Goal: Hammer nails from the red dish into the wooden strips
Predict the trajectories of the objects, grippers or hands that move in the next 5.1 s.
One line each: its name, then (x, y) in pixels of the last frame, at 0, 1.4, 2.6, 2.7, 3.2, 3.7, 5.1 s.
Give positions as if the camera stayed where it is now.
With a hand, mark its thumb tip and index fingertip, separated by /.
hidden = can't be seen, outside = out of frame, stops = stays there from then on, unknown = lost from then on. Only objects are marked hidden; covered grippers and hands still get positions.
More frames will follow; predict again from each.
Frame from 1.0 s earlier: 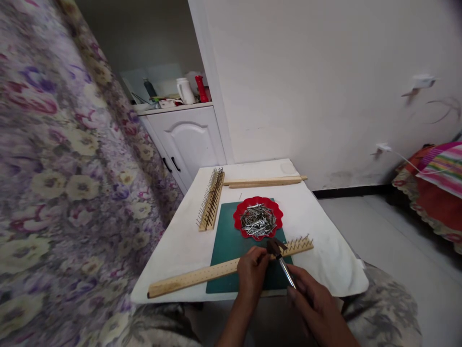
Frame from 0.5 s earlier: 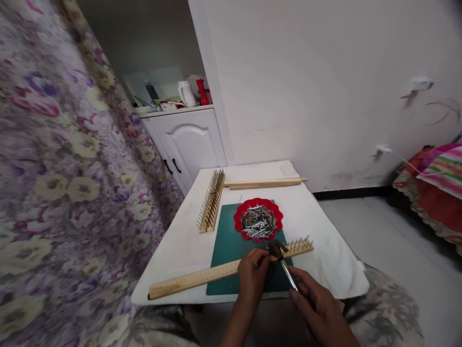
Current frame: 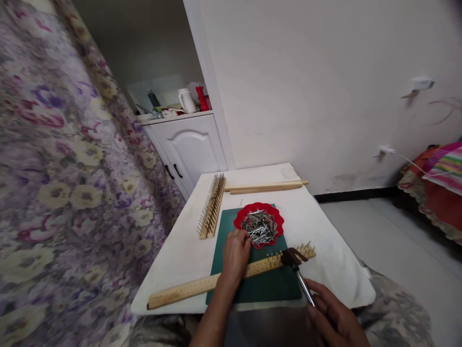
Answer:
claw hammer with chrome shaft: (300, 280) (299, 280) (307, 284) (307, 283) (308, 284) (304, 283) (277, 280)
steel nail: hidden (263, 258) (262, 269) (261, 260) (264, 258) (263, 258) (264, 262)
left hand: (248, 239)/(251, 240) (264, 261)/(265, 264) (263, 273)/(263, 274) (259, 262)/(260, 265) (261, 258)/(264, 262) (261, 259)/(264, 263) (262, 261)/(267, 265)
right hand: (311, 303)/(296, 280) (303, 305)/(297, 280) (307, 307)/(305, 284) (307, 305)/(306, 284) (308, 304)/(306, 283) (304, 304)/(302, 284) (281, 300)/(274, 274)

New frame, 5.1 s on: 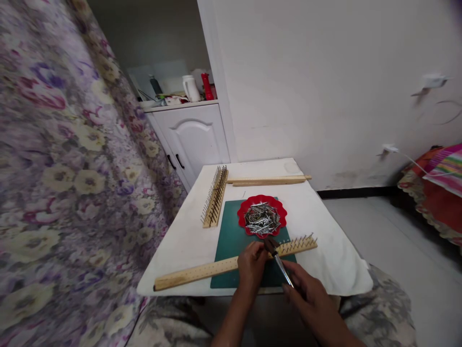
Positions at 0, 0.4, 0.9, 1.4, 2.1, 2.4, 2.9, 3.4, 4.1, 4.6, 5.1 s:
claw hammer with chrome shaft: (282, 267) (299, 267) (308, 267) (309, 267) (305, 256) (306, 261) (309, 266) (306, 268) (307, 269) (301, 270) (285, 268)
steel nail: hidden hidden hidden hidden (273, 264) (292, 285) (295, 283) (283, 277) (269, 251) (270, 250) (269, 254)
left hand: (265, 250)/(269, 254) (264, 250)/(268, 251) (259, 228)/(261, 229) (256, 227)/(257, 231) (271, 264)/(270, 273) (287, 286)/(287, 295) (283, 286)/(288, 271) (280, 279)/(284, 283) (268, 252)/(270, 256) (267, 253)/(271, 256) (266, 255)/(270, 259)
right hand: (285, 285)/(278, 262) (302, 287)/(295, 267) (315, 288)/(307, 270) (315, 287)/(307, 270) (299, 272)/(301, 252) (301, 277)/(302, 257) (304, 285)/(306, 261) (306, 287)/(304, 265) (309, 288)/(303, 266) (304, 289)/(297, 269) (290, 286)/(281, 265)

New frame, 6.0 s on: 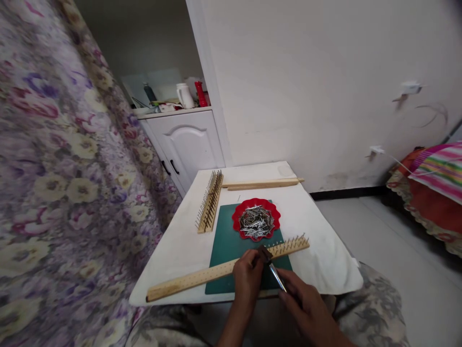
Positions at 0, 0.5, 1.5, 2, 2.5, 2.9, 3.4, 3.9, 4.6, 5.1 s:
claw hammer with chrome shaft: (275, 274) (297, 271) hidden hidden (303, 273) (303, 267) (292, 271) (293, 280) (300, 274) (299, 274)
steel nail: hidden hidden hidden hidden hidden (266, 248) (281, 286) (285, 303) (261, 248) (262, 248)
left hand: (260, 258)/(263, 265) (251, 264)/(252, 257) (251, 230)/(252, 232) (251, 230)/(253, 231) (254, 227)/(253, 227) (264, 246)/(264, 247) (277, 278)/(272, 276) (283, 308)/(290, 314) (259, 249)/(261, 253) (259, 249)/(263, 252)
right hand: (282, 293)/(272, 272) (303, 287)/(296, 270) unknown

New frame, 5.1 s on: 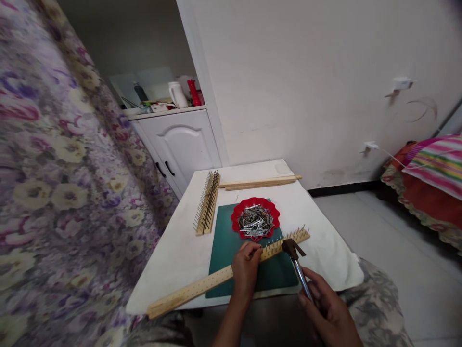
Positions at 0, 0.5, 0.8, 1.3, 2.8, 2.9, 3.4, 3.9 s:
claw hammer with chrome shaft: (300, 273) (276, 260) (272, 259) (272, 264) (290, 266) (291, 267) (298, 265) (297, 267)
left hand: (259, 250)/(263, 252) (260, 251)/(262, 254) (259, 252)/(263, 256) (260, 253)/(263, 256) (253, 250)/(258, 249) (250, 245)/(254, 245) (252, 233)/(252, 236) unknown
right hand: (301, 292)/(296, 269) (281, 277)/(274, 260) (276, 275)/(270, 257) (279, 278)/(271, 259) (296, 285)/(288, 267) (297, 286)/(290, 268) (306, 284)/(296, 267) (305, 288)/(293, 268)

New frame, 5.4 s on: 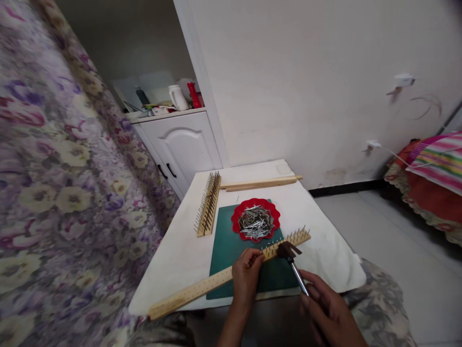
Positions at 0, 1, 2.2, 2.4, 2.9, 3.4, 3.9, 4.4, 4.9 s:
claw hammer with chrome shaft: (296, 272) (278, 270) (300, 266) (301, 265) (303, 266) (305, 268) (298, 271) (297, 272) (278, 264)
steel nail: hidden hidden hidden hidden hidden (250, 226) (258, 247) (260, 249) (261, 250)
left hand: (261, 255)/(263, 260) (261, 259)/(264, 261) (250, 269)/(253, 259) (252, 265)/(253, 257) (248, 231)/(250, 232) (248, 229)/(251, 231) (257, 248)/(259, 252) (258, 250)/(262, 251) (259, 253)/(263, 253)
right hand: (300, 292)/(293, 273) (284, 290)/(275, 267) (305, 281)/(300, 266) (307, 283)/(300, 267) unknown

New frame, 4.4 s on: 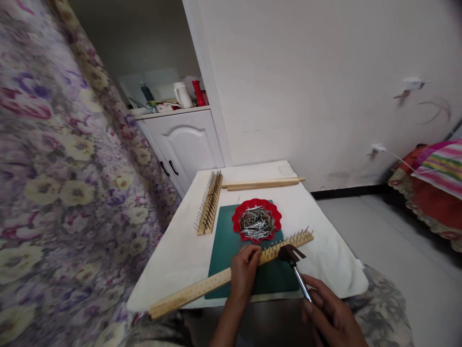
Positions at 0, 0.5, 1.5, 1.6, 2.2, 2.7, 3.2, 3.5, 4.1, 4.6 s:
claw hammer with chrome shaft: (298, 276) (279, 266) (272, 267) (273, 267) (297, 270) (299, 269) (298, 269) (295, 264) (295, 273) (299, 272)
steel nail: hidden hidden hidden hidden hidden hidden (254, 226) (259, 253) (286, 298) (259, 257)
left hand: (259, 251)/(262, 252) (259, 254)/(264, 254) (258, 255)/(263, 258) (258, 255)/(263, 257) (246, 243)/(250, 243) (252, 230)/(255, 231) (252, 228)/(254, 230) (259, 254)/(255, 255) (287, 303)/(289, 307) (258, 259)/(260, 262)
right hand: (304, 297)/(297, 277) (282, 282)/(275, 265) (277, 284)/(270, 263) (278, 285)/(271, 265) (301, 289)/(295, 272) (306, 287)/(300, 271) (304, 291)/(298, 272) (291, 287)/(292, 263) (292, 294)/(293, 269) (299, 292)/(296, 270)

